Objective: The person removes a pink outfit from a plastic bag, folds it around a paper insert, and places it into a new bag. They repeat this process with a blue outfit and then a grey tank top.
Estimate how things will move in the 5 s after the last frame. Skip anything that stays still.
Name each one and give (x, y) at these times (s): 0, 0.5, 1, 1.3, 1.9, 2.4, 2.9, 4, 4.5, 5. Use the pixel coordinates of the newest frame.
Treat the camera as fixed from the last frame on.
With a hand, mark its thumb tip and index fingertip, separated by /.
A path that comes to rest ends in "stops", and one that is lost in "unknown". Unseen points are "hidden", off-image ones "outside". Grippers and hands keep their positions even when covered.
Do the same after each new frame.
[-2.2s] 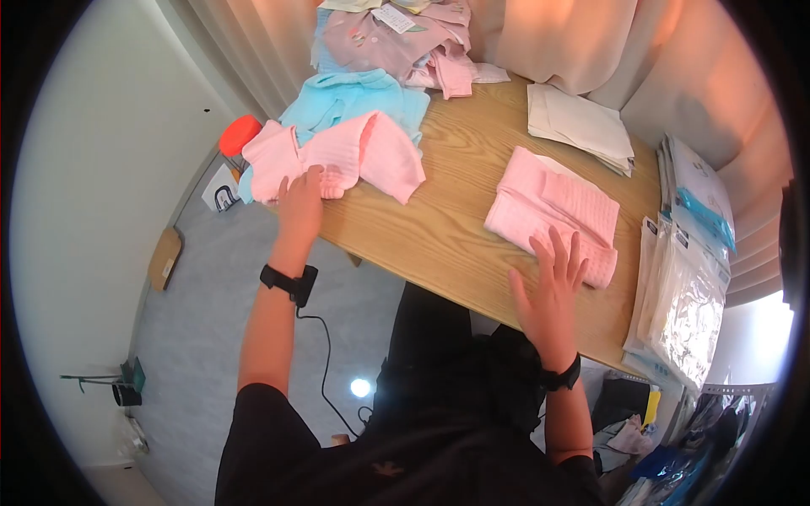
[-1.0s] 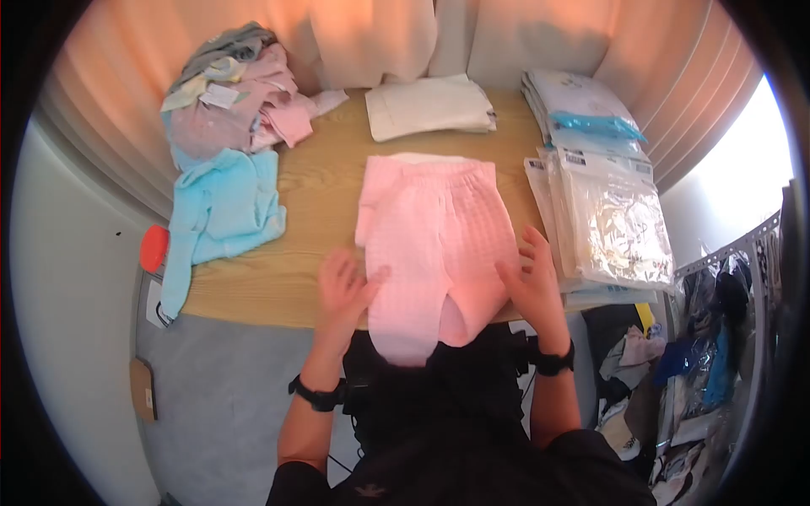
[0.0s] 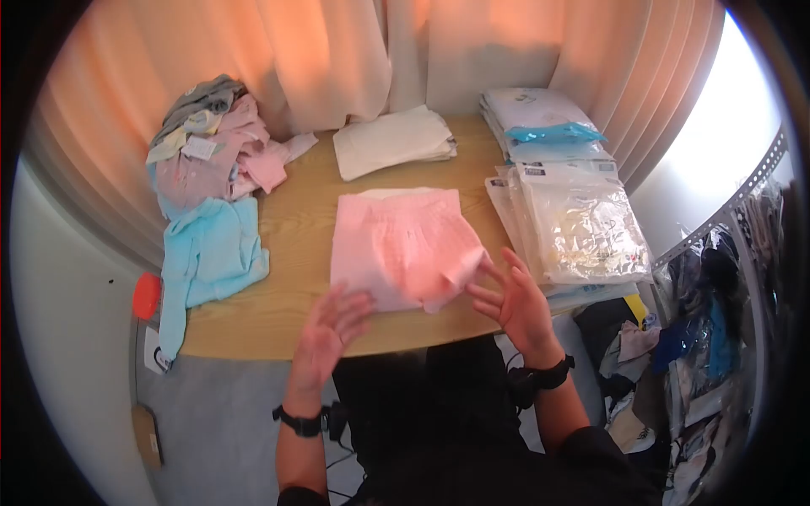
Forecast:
pink baby pants: (408, 250) (404, 251) (379, 236) (287, 278) (311, 258) (300, 264) (268, 292) stops
folded pink baby top: (357, 205) (357, 205) (357, 205) (357, 205) (357, 205) (357, 205) (357, 205) (402, 259) (423, 307) (489, 330)
clear plastic bag with yellow label: (582, 225) (582, 225) (582, 225) (582, 225) (582, 225) (576, 230) (558, 233) (258, 290) (187, 275) (358, 239)
left hand: (315, 327)/(338, 291) (354, 284)/(336, 263) (314, 301)/(286, 252) (230, 300)/(216, 276) (330, 301)/(316, 274) (313, 308)/(323, 292) (313, 288)/(325, 266) (281, 310)/(289, 301) (220, 310)/(200, 288) (357, 288)/(366, 270)
right hand: (506, 276)/(500, 254) (465, 264)/(478, 235) (442, 250)/(445, 222) (424, 241)/(422, 216) (496, 288)/(492, 283) (553, 284)/(547, 248) (547, 293)/(556, 282) (423, 236)/(427, 204) (469, 317)/(460, 299) (528, 346)/(519, 323)

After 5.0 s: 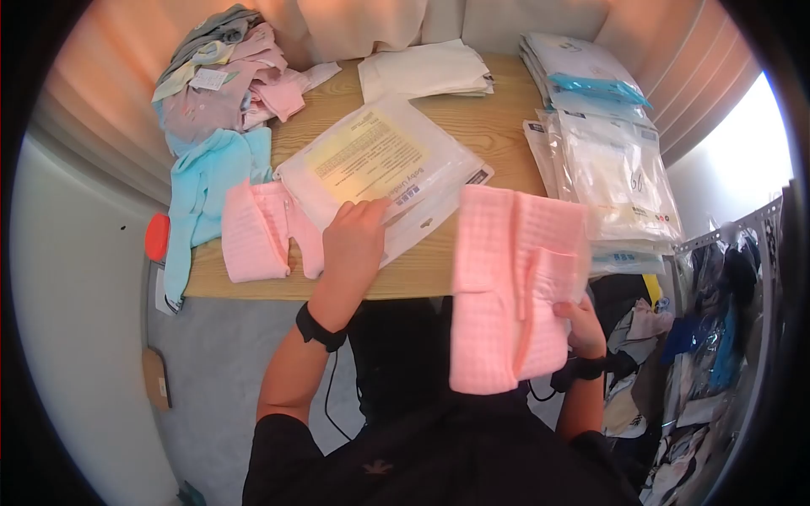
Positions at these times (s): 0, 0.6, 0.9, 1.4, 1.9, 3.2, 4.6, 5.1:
pink baby pants: (263, 230) (263, 230) (263, 230) (263, 230) (263, 230) (263, 230) (263, 230) (304, 206)
folded pink baby top: (516, 286) (494, 261) (490, 257) (480, 257) (471, 253) (463, 250) (448, 118) (448, 118)
clear plastic bag with yellow label: (380, 171) (395, 190) (384, 183) (390, 203) (378, 205) (368, 215) (450, 123) (450, 123)
left hand: (374, 225)/(386, 205) (410, 281)/(427, 262) (411, 291)/(432, 270) (421, 285)/(431, 269) (429, 267)/(440, 236) (424, 262)/(428, 229) (287, 231)/(268, 213) (258, 242)/(250, 241)
right hand: (553, 309)/(546, 282) (529, 278)/(522, 259) (514, 276)/(508, 255) (489, 278)/(481, 260) (465, 288)/(461, 262) (453, 306)/(448, 277) (469, 218)/(477, 190) (363, 220)/(363, 193)

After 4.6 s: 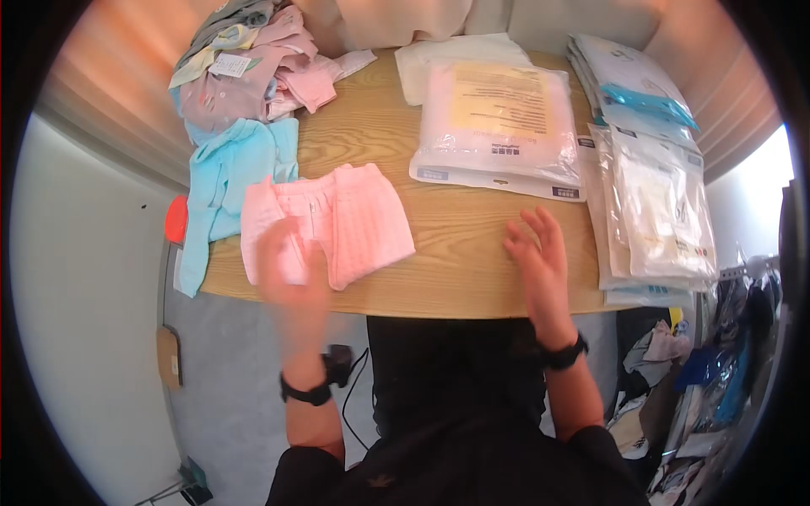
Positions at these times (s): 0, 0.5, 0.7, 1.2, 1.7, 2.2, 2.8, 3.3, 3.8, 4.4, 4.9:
pink baby pants: (332, 224) (337, 226) (362, 239) (372, 254) (450, 282) (482, 293) (498, 309) (515, 313) (554, 275) (547, 270) (523, 284)
folded pink baby top: (494, 124) (494, 124) (494, 124) (494, 124) (494, 124) (494, 124) (494, 124) (494, 124) (506, 121) (484, 169) (468, 185)
clear plastic bag with yellow label: (497, 129) (497, 129) (497, 129) (497, 129) (497, 129) (497, 129) (497, 129) (497, 129) (509, 129) (494, 173) (484, 190)
left hand: (312, 247)/(291, 226) (280, 248)/(271, 244) (305, 265)/(297, 256) (322, 277)/(293, 230) (459, 348)/(447, 276) (430, 306)/(416, 259) (456, 365)/(470, 333) (471, 195)/(476, 167) (480, 157)/(486, 143) (492, 224)/(506, 200) (479, 260)/(485, 221)
right hand: (514, 243)/(524, 211) (398, 237)/(399, 203) (424, 236)/(427, 213) (445, 246)/(444, 219) (464, 321)/(463, 253) (496, 313)/(513, 289) (485, 382)/(466, 351) (527, 323)/(528, 289) (554, 299)/(554, 258) (567, 252)/(547, 226) (544, 256)/(514, 245)

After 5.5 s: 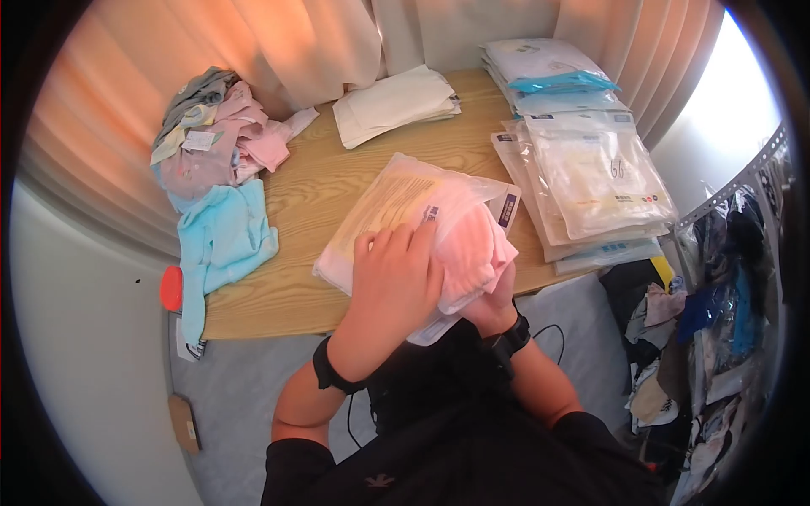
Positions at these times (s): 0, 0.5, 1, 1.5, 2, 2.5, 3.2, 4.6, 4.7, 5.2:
pink baby pants: (471, 253) (452, 239) (430, 272) (447, 281) (444, 281) (425, 279) (420, 290) hidden hidden hidden
folded pink baby top: (399, 215) (429, 207) (427, 221) (425, 227) (424, 224) (421, 229) (423, 234) (384, 188) (390, 184) (415, 208)
clear plastic bag with yellow label: (405, 221) (432, 217) (429, 229) (428, 239) (427, 234) (423, 238) (424, 243) (387, 198) (393, 193) (419, 216)
left hand: (427, 262)/(431, 226) (421, 287)/(442, 253) (418, 292)/(399, 261) (460, 275)/(449, 256) (422, 254)/(420, 243) (372, 248)/(375, 236) (410, 298)/(393, 273) (386, 233)/(398, 210) (392, 239)/(405, 217) (416, 259)/(425, 237)
right hand: (495, 227)/(455, 209) (490, 190)/(448, 181) (487, 206)/(441, 198) (480, 239)/(446, 236) (477, 239)/(436, 235) (476, 245)/(442, 232) (434, 308)/(433, 268) (392, 226)/(382, 217) stops

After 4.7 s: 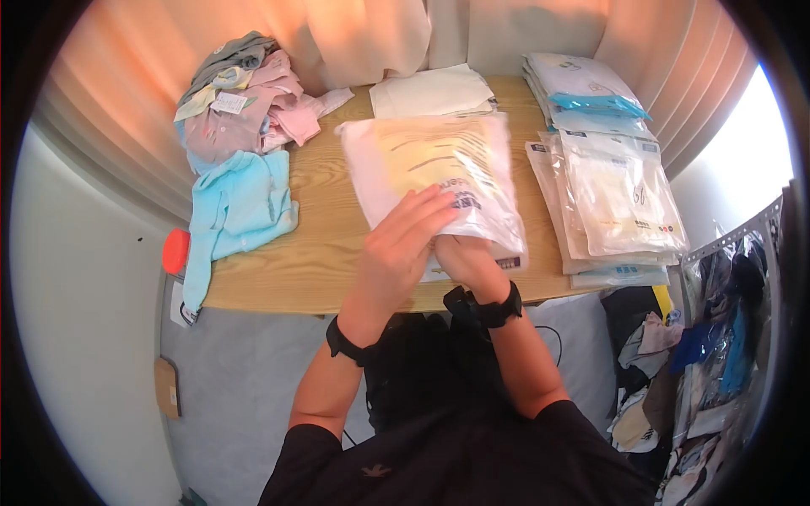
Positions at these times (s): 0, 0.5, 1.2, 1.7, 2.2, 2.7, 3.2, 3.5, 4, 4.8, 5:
pink baby pants: hidden hidden (410, 243) (430, 224) (448, 250) (458, 252) hidden hidden hidden hidden hidden
folded pink baby top: (433, 175) (449, 202) (426, 199) (440, 195) (441, 201) (443, 203) (439, 209) (446, 222) (450, 226) (386, 307) (428, 200)
clear plastic bag with yellow label: (435, 183) (452, 211) (430, 210) (442, 207) (445, 210) (445, 212) (442, 220) (449, 231) (451, 232) (384, 316) (428, 200)
left hand: (432, 229)/(451, 209) (450, 252)/(465, 232) (385, 216)/(391, 193) (404, 182)/(408, 168) (410, 248)/(395, 218) (389, 262)/(372, 222) (376, 270)/(372, 229) (383, 272)/(375, 234) (391, 298)/(385, 261) (335, 345)/(322, 333) (305, 304)/(268, 266)
right hand: (426, 225)/(420, 211) (424, 222)/(420, 207) (424, 251)/(422, 224) (449, 220)/(448, 201) (461, 202)/(463, 191) (474, 201)/(465, 195) (496, 199)/(484, 192) (473, 263)/(464, 253) (494, 304)/(499, 292) (474, 317)/(468, 294) (525, 197)/(524, 183)

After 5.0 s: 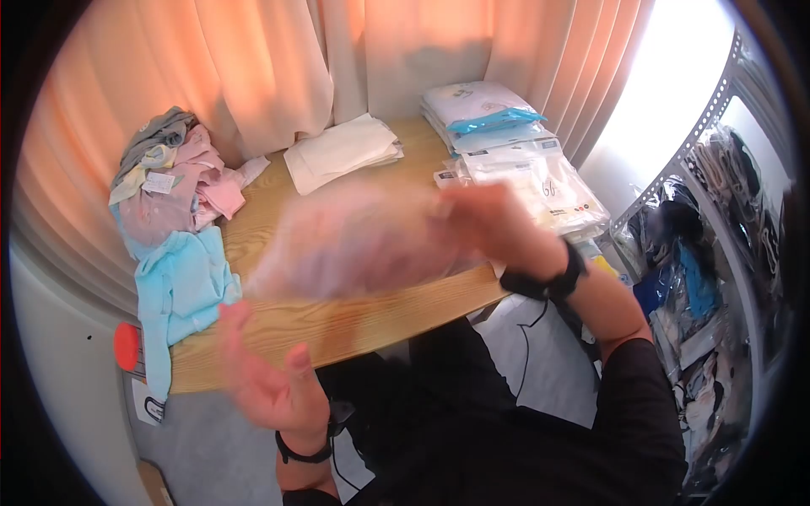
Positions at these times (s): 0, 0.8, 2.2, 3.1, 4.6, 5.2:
folded pink baby top: (361, 240) (490, 90) (472, 89) stops
clear plastic bag with yellow label: (361, 240) (496, 94) (478, 91) stops
light blue baby pants: (177, 288) (177, 288) (159, 296) (306, 243) (364, 265) (323, 259)
left hand: (283, 346)/(243, 320) (306, 319)/(294, 307) (183, 249)/(174, 247) (225, 224)/(241, 212) (303, 228)/(292, 208) (285, 342)/(261, 324)
right hand: (441, 216)/(437, 206) (500, 116)/(503, 120) (418, 303)/(416, 301) (378, 263)/(388, 214) (415, 204)/(415, 174) (401, 310)/(384, 269)

